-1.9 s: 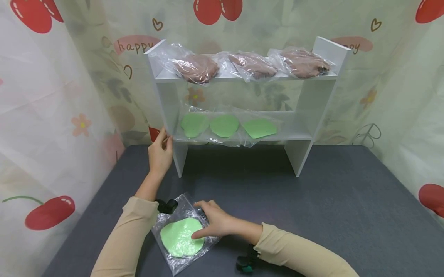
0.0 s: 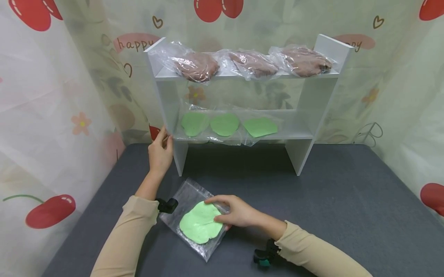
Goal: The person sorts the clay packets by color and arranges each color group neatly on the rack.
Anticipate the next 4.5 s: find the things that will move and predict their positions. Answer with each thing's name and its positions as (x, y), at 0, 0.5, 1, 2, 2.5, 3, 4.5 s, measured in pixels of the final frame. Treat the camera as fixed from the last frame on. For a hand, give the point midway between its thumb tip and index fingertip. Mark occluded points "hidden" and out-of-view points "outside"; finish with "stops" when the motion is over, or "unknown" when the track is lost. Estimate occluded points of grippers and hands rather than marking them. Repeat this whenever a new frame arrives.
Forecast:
light green clay in clear plastic bag: (199, 222) (210, 210) (216, 202) (226, 185) (238, 169) (261, 144) (289, 125)
right hand: (209, 209) (221, 200) (229, 192) (243, 175) (256, 162) (277, 144) (292, 132)

